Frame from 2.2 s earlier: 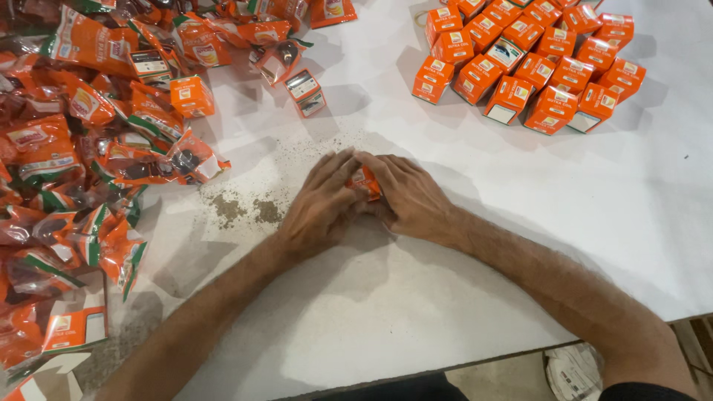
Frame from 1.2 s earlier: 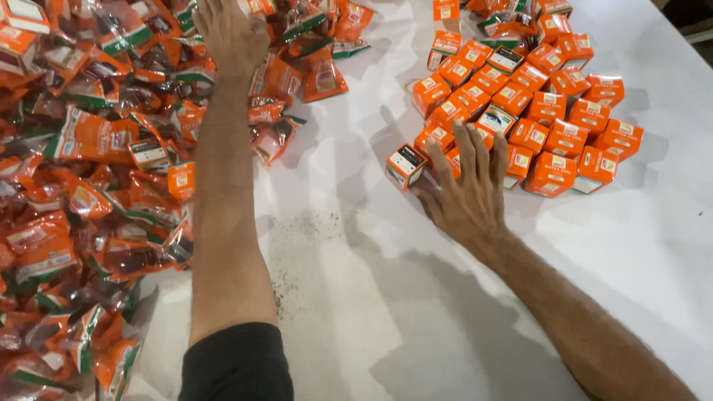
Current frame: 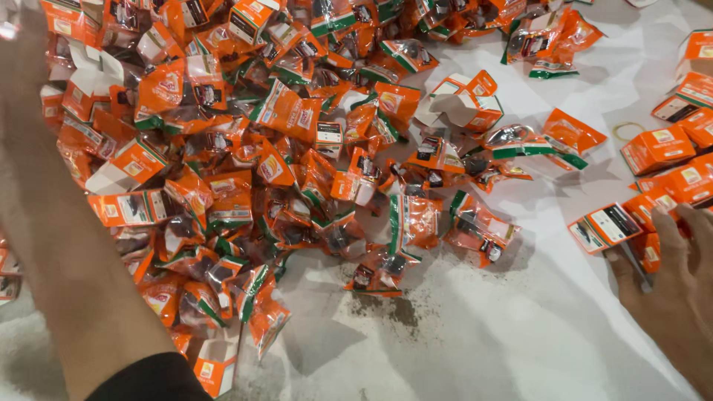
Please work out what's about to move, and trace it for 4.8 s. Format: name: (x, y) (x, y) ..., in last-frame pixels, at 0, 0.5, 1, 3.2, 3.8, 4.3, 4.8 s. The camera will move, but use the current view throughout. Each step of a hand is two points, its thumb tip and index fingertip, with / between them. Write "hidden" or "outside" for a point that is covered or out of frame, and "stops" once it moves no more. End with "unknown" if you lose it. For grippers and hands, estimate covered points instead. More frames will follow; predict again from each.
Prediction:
small orange carton: hidden hidden hidden hidden hidden (475, 234) (539, 298)
orange and clear plastic pouch: hidden hidden hidden (482, 271) (482, 271) (482, 271) (491, 250)
right hand: (613, 253)/(662, 213) (636, 253)/(686, 228) (648, 255)/(697, 232) (606, 268)/(630, 226) (594, 253)/(617, 213) (515, 290)/(617, 247) (534, 322)/(565, 274)

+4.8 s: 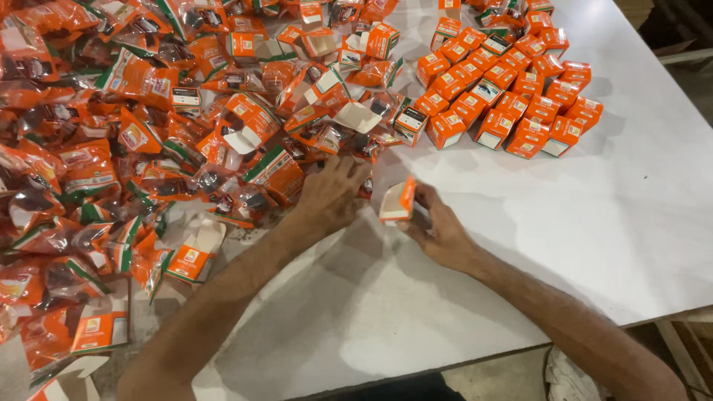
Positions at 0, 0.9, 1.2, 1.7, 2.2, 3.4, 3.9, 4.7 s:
small orange carton: (398, 204) (398, 238) (386, 237) (375, 230) (372, 229) (386, 231) (384, 231) (445, 152)
orange and clear plastic pouch: (356, 178) (386, 239) (384, 239) (378, 230) (369, 228) hidden hidden hidden
left hand: (361, 204)/(365, 169) (377, 251)/(385, 229) (378, 247)/(378, 229) (374, 221)/(364, 217) (354, 219)/(362, 223) (374, 245)/(372, 231) (364, 266)/(379, 232) (355, 219)/(376, 182)
right hand: (399, 224)/(409, 180) (397, 270)/(378, 215) (383, 262)/(378, 203) (386, 258)/(393, 201) (394, 256)/(375, 216) (381, 251)/(393, 216) (385, 244)/(382, 199) (397, 243)/(400, 190)

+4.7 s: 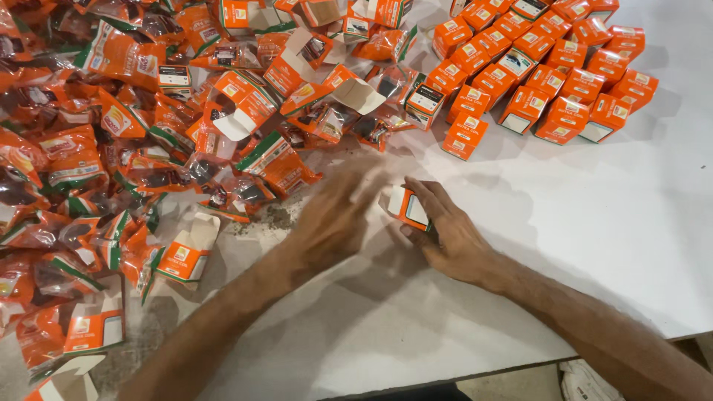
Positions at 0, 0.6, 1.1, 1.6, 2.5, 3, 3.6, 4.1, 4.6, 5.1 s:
small orange carton: (407, 206) (385, 221) (406, 228) (399, 221) (376, 222) (373, 224) (383, 226) (388, 205) (433, 141) (433, 141)
small orange carton: (348, 90) (348, 90) (348, 90) (348, 90) (348, 90) (348, 90) (348, 90) (348, 90) (350, 52) (416, 187)
orange and clear plastic pouch: (278, 165) (289, 180) (382, 229) (387, 224) (377, 223) hidden hidden hidden hidden hidden
left hand: (362, 210)/(385, 171) (304, 197)/(300, 172) (376, 252)/(382, 242) (375, 236)/(386, 201) (380, 208)/(375, 199) (375, 217)/(371, 216) (378, 241)/(375, 227) (371, 234)/(371, 217) (383, 79)/(365, 48) (387, 148)/(408, 108)
right hand: (407, 234)/(412, 176) (391, 246)/(400, 200) (400, 252)/(391, 211) (398, 250)/(396, 215) (399, 250)/(395, 207) (403, 252)/(389, 222) (401, 249)/(406, 223) (403, 221)/(397, 174) (397, 219)/(422, 158) (415, 208)/(427, 149)

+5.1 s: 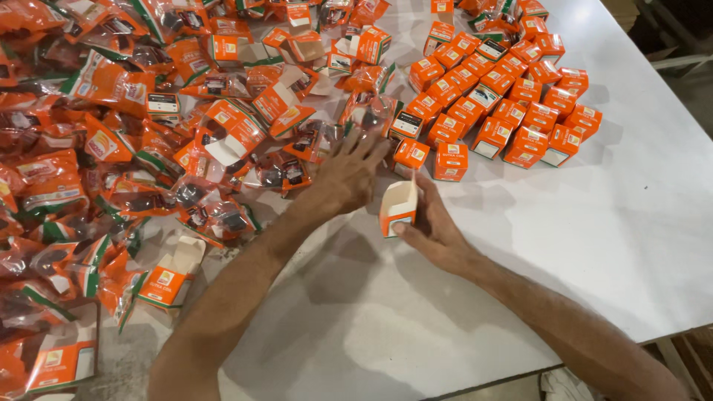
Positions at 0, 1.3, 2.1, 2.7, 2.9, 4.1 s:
small orange carton: (399, 208) (390, 245) (379, 239) (365, 238) (368, 239) (373, 244)
orange and clear plastic pouch: (356, 150) (379, 247) (369, 231) (360, 237) (362, 237) hidden
left hand: (369, 173)/(388, 136) (368, 260)/(372, 235) (372, 251)/(365, 242) (369, 240)/(366, 226) (352, 233)/(359, 232) (362, 265)/(364, 247)
right hand: (397, 229)/(407, 173) (385, 267)/(378, 225) (376, 267)/(378, 223) (383, 264)/(373, 224) (387, 266)/(372, 227) (379, 258)/(374, 209)

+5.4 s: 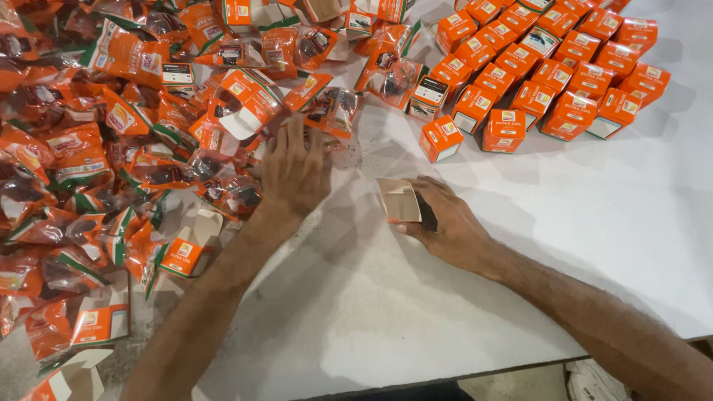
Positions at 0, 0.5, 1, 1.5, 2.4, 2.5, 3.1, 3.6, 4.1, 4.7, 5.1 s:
small orange carton: (401, 203) (405, 209) (419, 214) (403, 214) (390, 211) (390, 211) (404, 216) (427, 175) (441, 163) stops
small orange carton: (187, 248) (187, 248) (187, 248) (187, 248) (187, 248) (187, 248) (187, 248) (187, 248) (384, 234) (379, 232) (401, 234)
orange and clear plastic pouch: (306, 143) (358, 183) (402, 222) (403, 217) hidden hidden hidden hidden hidden hidden hidden
orange and clear plastic pouch: (235, 194) (235, 194) (235, 194) (235, 194) (235, 194) (235, 194) (235, 194) (235, 194) (235, 194) (266, 202) (374, 231)
left hand: (336, 151)/(325, 134) (361, 198)/(360, 168) (403, 239)/(388, 235) (400, 217)/(401, 204) (383, 207)/(385, 205) (385, 210)/(391, 202) (390, 235)/(390, 221) (318, 237)/(308, 200) (397, 286)/(384, 220) (260, 214)/(271, 185) (361, 263)/(362, 249)
right hand: (398, 228)/(405, 185) (405, 236)/(407, 197) (412, 240)/(409, 204) (402, 238)/(404, 200) (408, 237)/(399, 203) (403, 237)/(398, 204) (408, 234)/(426, 206) (427, 196)/(431, 147) (403, 290)/(382, 239) (394, 261)/(387, 211) (407, 252)/(380, 223)

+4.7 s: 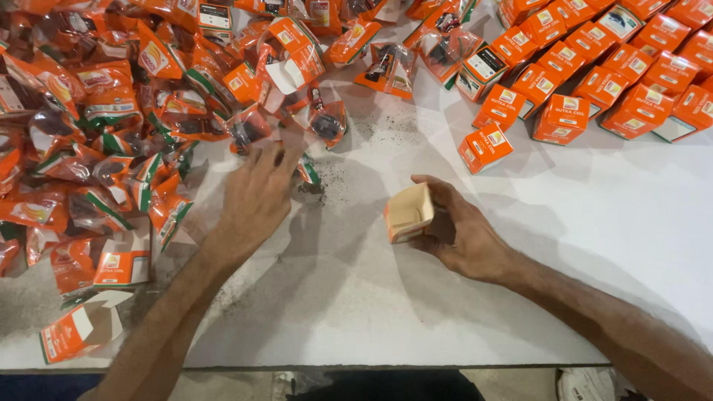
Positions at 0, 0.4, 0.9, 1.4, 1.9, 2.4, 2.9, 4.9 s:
small orange carton: (409, 213) (432, 218) (426, 211) (414, 208) (410, 208) (418, 209) (433, 209) (482, 121)
orange and clear plastic pouch: (292, 167) (408, 212) (411, 214) (416, 214) hidden hidden hidden hidden
left hand: (283, 179)/(297, 150) (382, 241)/(388, 228) (404, 235)/(403, 206) (414, 205)/(397, 174) (410, 204)/(414, 192) (416, 204)/(414, 188) (415, 225)/(412, 214) outside
right hand: (414, 244)/(414, 192) (428, 236)/(405, 203) (425, 241)/(423, 194) (423, 238)/(417, 189) (429, 237)/(424, 198) (426, 233)/(428, 201) (425, 230)/(450, 202) (418, 223)/(407, 189)

